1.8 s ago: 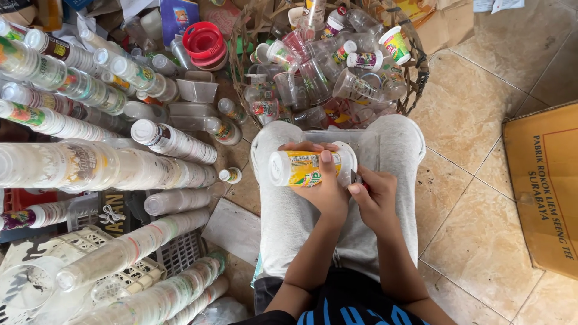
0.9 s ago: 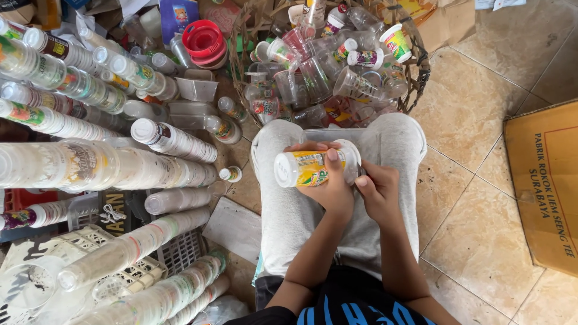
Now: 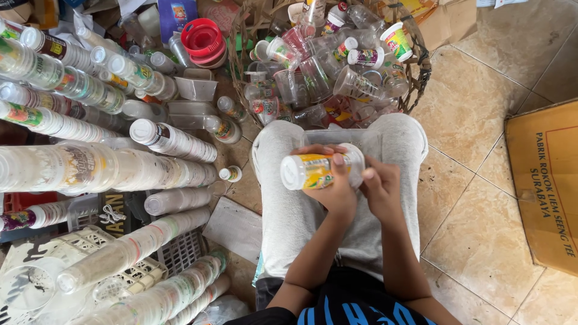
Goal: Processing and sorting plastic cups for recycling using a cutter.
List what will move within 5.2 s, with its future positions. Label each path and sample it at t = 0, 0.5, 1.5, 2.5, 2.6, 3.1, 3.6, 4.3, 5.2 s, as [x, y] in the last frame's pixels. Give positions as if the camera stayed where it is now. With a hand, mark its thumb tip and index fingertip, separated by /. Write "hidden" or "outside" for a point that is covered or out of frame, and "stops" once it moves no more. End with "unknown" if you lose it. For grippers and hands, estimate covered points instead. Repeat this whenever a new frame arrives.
white plastic cup with yellow label: [322, 170] [319, 169] [325, 176] [328, 181] [324, 179] [335, 185] [330, 185] stops
left hand: [343, 152]/[305, 149] [341, 156]/[303, 149] [351, 169]/[315, 158] [358, 177]/[323, 162] [353, 176]/[319, 159] [370, 182]/[338, 169] [368, 189]/[334, 168] [365, 190]/[336, 174] [365, 192]/[336, 174]
right hand: [362, 169]/[359, 188] [365, 176]/[365, 201] [377, 179]/[371, 200] [379, 177]/[373, 198] [376, 182]/[374, 204] [385, 180]/[379, 199] [381, 184]/[374, 205] stops

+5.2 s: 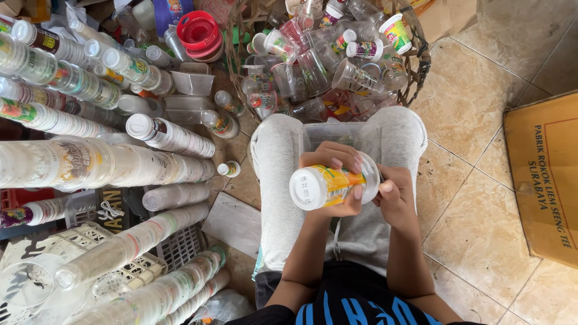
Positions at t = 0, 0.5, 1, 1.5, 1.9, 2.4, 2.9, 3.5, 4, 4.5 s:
white plastic cup with yellow label: [332, 183] [329, 182] [332, 179] [331, 177] [329, 153] [319, 154] [319, 159] [324, 161] [320, 164] [320, 165]
left hand: [369, 185]/[339, 168] [363, 185]/[335, 168] [366, 186]/[343, 162] [363, 183]/[345, 160] [353, 166]/[320, 118] [344, 174]/[306, 122] [347, 147]/[310, 133] [353, 152]/[317, 137] [348, 157]/[313, 141] [350, 160]/[315, 141]
right hand: [386, 181]/[381, 203] [383, 181]/[380, 205] [385, 178]/[382, 201] [382, 179]/[381, 201] [359, 176]/[369, 183] [358, 182]/[362, 183] [357, 178]/[368, 184] [363, 182]/[369, 181] [364, 183]/[359, 178] [365, 182]/[357, 175]

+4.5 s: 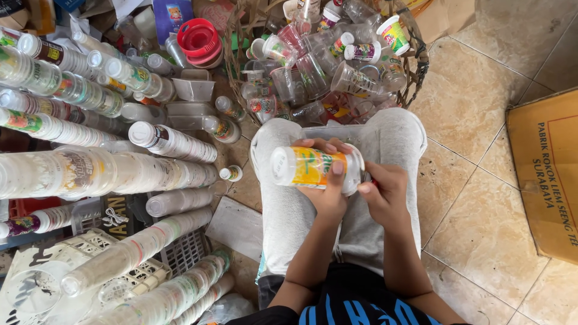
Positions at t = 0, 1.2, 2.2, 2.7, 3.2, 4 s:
white plastic cup with yellow label: [315, 168] [316, 163] [314, 163] [326, 163] [323, 163] [320, 146]
red-handled cutter: [372, 181] [364, 174] [364, 173] [370, 170] [375, 167] [375, 158]
left hand: [344, 163]/[310, 144] [343, 160]/[315, 140] [339, 158]/[314, 140] [354, 161]/[327, 142] [354, 163]/[331, 145] [347, 155]/[315, 126]
right hand: [361, 184]/[354, 177] [360, 173]/[353, 191] [358, 175]/[362, 195] [376, 161]/[367, 179] [355, 159]/[351, 161] [353, 147]/[351, 154]

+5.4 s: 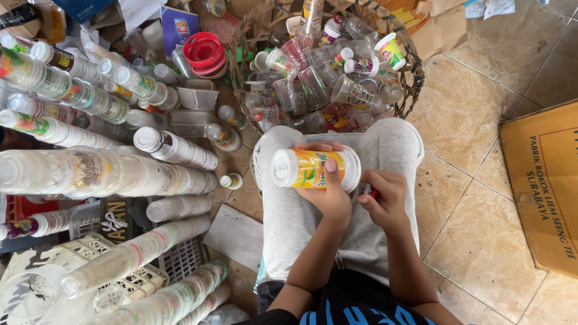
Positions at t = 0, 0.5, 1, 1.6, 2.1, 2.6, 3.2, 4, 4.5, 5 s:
white plastic cup with yellow label: [315, 169] [325, 177] [321, 175] [321, 171] [319, 174] [316, 174] [312, 169] [315, 172] stops
red-handled cutter: [371, 191] [377, 187] [374, 186] [374, 185] [374, 188] [369, 186] [357, 177] [361, 181] [364, 181] [367, 189]
left hand: [335, 159]/[303, 146] [347, 168]/[312, 155] [342, 163]/[308, 156] [348, 156]/[310, 149] [338, 157]/[305, 157] [335, 156]/[302, 155] [329, 150]/[302, 150] [332, 156]/[303, 155] stops
right hand: [357, 196]/[360, 190] [364, 192]/[361, 182] [360, 186]/[355, 177] [361, 185]/[356, 181] [360, 190]/[363, 187] [355, 184]/[359, 186] [351, 177]/[355, 192] [356, 179]/[358, 193] [363, 182]/[358, 199] [357, 187]/[360, 193]

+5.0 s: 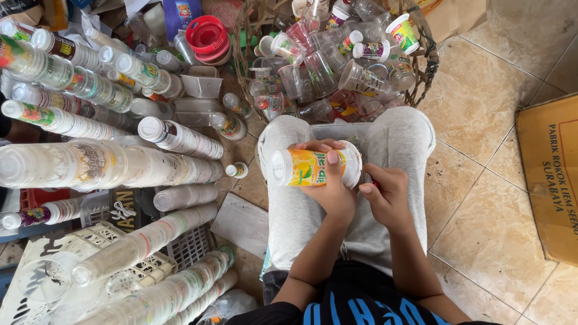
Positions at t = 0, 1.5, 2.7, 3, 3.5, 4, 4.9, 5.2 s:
white plastic cup with yellow label: [315, 167] [329, 168] [331, 174] [325, 174] [317, 169] [351, 143] [328, 135] [343, 128]
red-handled cutter: [371, 182] [378, 179] [381, 180] [375, 181] [366, 180] [401, 154] [396, 158] [386, 151]
left hand: [335, 150]/[305, 145] [359, 157]/[325, 148] [360, 167]/[325, 154] [351, 167]/[319, 154] [343, 162]/[313, 150] [352, 152]/[347, 126] [307, 120]/[338, 115] [322, 116]/[346, 108]
right hand: [361, 181]/[364, 187] [376, 179]/[361, 186] [390, 184]/[358, 186] [408, 171]/[352, 180] [386, 166]/[359, 188] [427, 137]/[394, 163] [403, 162]/[384, 164] [383, 149]/[376, 161]

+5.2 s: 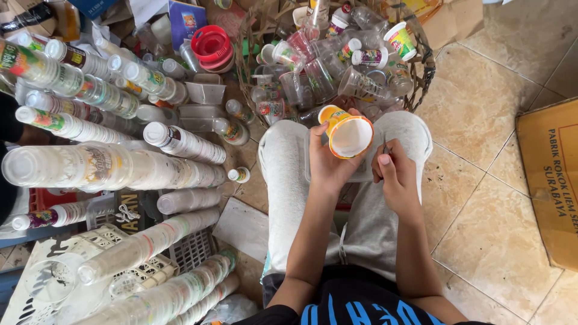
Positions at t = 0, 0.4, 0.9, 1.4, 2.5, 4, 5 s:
white plastic cup with yellow label: [344, 131] [337, 104] [336, 108] [318, 135] [318, 145] [310, 150] [310, 154]
red-handled cutter: [387, 153] [373, 138] [377, 159] [367, 163] [368, 161] [357, 170] [356, 176]
left hand: [324, 120]/[348, 111] [302, 82]/[342, 68] [314, 100]/[331, 73] [304, 121]/[308, 112] [305, 131]/[311, 125] [295, 134]/[304, 127] [295, 148]/[297, 132]
right hand: [384, 151]/[377, 163] [373, 141]/[369, 156] [356, 156]/[362, 158] [351, 163]/[353, 155] [350, 160]/[355, 154] [341, 173]/[350, 172] [338, 177]/[348, 179]

